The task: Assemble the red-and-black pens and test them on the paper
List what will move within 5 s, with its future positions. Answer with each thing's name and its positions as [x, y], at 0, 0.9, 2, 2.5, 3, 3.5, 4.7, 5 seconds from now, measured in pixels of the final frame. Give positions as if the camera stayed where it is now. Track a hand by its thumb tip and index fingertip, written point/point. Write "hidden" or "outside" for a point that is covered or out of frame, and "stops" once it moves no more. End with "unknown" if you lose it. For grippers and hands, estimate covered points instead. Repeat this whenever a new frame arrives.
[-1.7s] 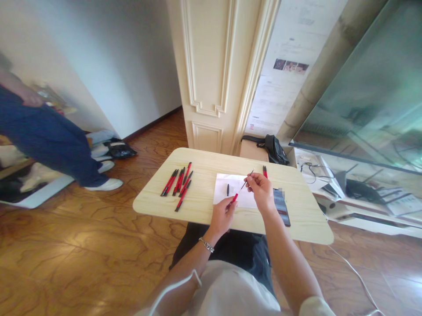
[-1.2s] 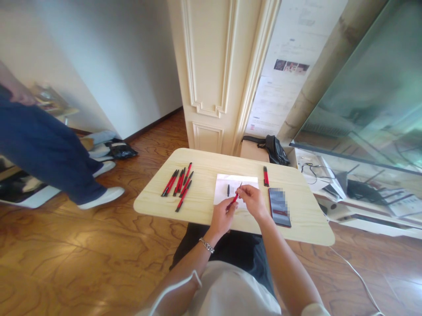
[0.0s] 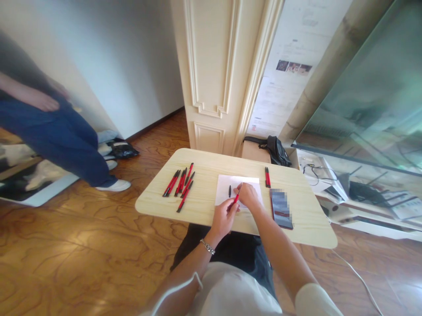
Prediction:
black pen grip section: [229, 191] [229, 191] [229, 191] [229, 191] [234, 188] [247, 172] [246, 176] [243, 186]
right hand: [236, 189]/[237, 191] [248, 176]/[247, 174] [247, 177]/[246, 175] [240, 190]/[238, 185] [235, 187]/[236, 191] [250, 172]/[251, 166] [248, 174]/[250, 169] [244, 185]/[246, 180]

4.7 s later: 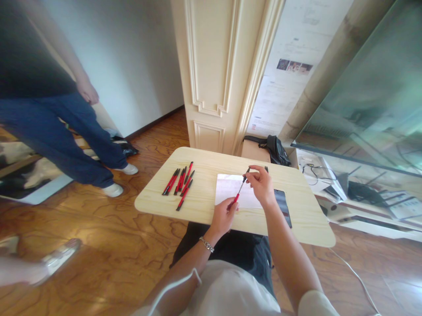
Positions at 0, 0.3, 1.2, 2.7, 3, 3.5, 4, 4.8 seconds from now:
red-and-black pen: [233, 202] [234, 201] [238, 203] [242, 209] [241, 208] [241, 208] [240, 209] [233, 196]
black pen grip section: [246, 176] [243, 185] [246, 193] hidden hidden hidden hidden hidden
left hand: [238, 204]/[240, 201] [238, 203]/[240, 200] [241, 207]/[238, 207] [243, 210]/[245, 214] [245, 213]/[241, 215] [245, 213]/[242, 214] [244, 213]/[243, 215] [237, 195]/[235, 195]
right hand: [248, 174]/[250, 168] [244, 185]/[246, 179] [243, 195]/[247, 197] [249, 193]/[244, 193] [245, 195]/[247, 200] [246, 195]/[244, 200] [246, 196]/[242, 199] [248, 202]/[245, 202]

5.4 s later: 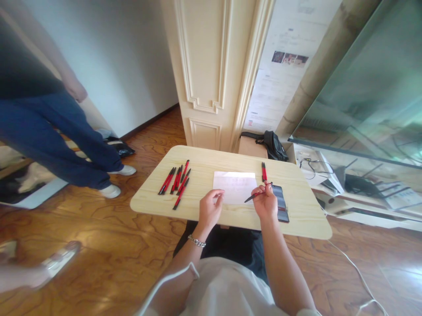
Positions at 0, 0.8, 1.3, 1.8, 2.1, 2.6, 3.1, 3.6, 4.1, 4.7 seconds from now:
red-and-black pen: [258, 193] [259, 193] [251, 191] [249, 196] [247, 196] [249, 196] [249, 197] [262, 190] [268, 193] [266, 188]
right hand: [270, 184]/[268, 183] [273, 180]/[266, 185] [263, 181]/[248, 187] [239, 194]/[239, 196] [238, 195]/[237, 197] [240, 194]/[240, 197] [240, 195]/[240, 197] [258, 185]/[255, 188] [281, 183]/[271, 191] [277, 179]/[273, 177]

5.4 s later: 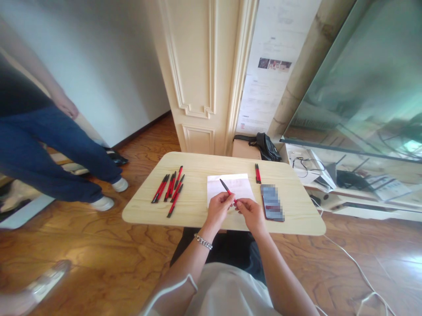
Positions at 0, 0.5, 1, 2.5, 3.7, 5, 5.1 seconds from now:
red-and-black pen: [230, 194] [239, 193] [267, 172] [260, 173] stops
red-and-black pen: [175, 200] [175, 200] [175, 200] [175, 200] [188, 194] [230, 200] [230, 200]
left hand: [235, 196]/[235, 200] [244, 195]/[241, 198] [227, 196]/[225, 196] [218, 198]/[217, 197] [181, 204]/[183, 208] [218, 202]/[220, 202] [219, 201]/[220, 201]
right hand: [238, 203]/[237, 202] [241, 206]/[241, 204] [265, 175]/[267, 175] [260, 177]/[262, 177] [234, 196]/[233, 195] [239, 192]/[238, 195] [243, 192]/[241, 196]

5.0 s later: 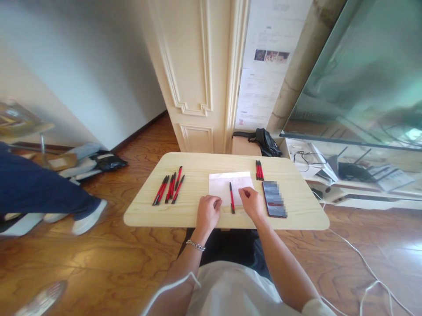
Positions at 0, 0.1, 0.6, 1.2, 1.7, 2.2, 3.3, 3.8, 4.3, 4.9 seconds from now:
red-and-black pen: [232, 198] [232, 198] [232, 198] [231, 200] [234, 199] [234, 203] [233, 215] stops
left hand: [220, 201]/[222, 201] [220, 200]/[222, 201] [222, 203]/[224, 205] [221, 204]/[225, 206] [222, 204]/[225, 205] [236, 203]/[234, 203] [237, 208]/[238, 212] [239, 209]/[240, 210] stops
right hand: [241, 190]/[240, 193] [245, 190]/[243, 193] [244, 193]/[242, 195] [228, 185]/[236, 187] [231, 185]/[234, 190] [236, 191]/[232, 193] [238, 194]/[232, 196] stops

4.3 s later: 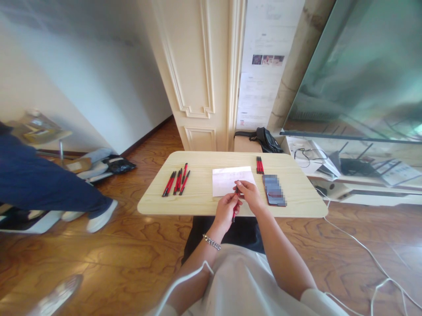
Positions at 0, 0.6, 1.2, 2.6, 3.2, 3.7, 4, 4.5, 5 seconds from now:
red-and-black pen: [235, 203] [236, 204] [234, 209] [230, 211] [227, 209] [233, 210] stops
black pen grip section: [237, 188] [237, 187] [238, 182] [227, 184] stops
thin ink refill: hidden hidden [237, 191] [231, 187] [228, 189] [234, 185] stops
left hand: [239, 196]/[240, 198] [240, 197]/[240, 199] [239, 198]/[239, 196] [233, 198]/[233, 196] [230, 197]/[231, 196] [235, 198]/[236, 197] [233, 198]/[234, 197] [232, 196]/[232, 195] [234, 195]/[231, 191]
right hand: [239, 183]/[236, 186] [238, 185]/[235, 186] [241, 178]/[238, 176] [233, 180]/[232, 184] [232, 183]/[235, 185] [235, 186]/[234, 189] [236, 180]/[238, 185] [235, 180]/[236, 182] [235, 195]/[235, 204]

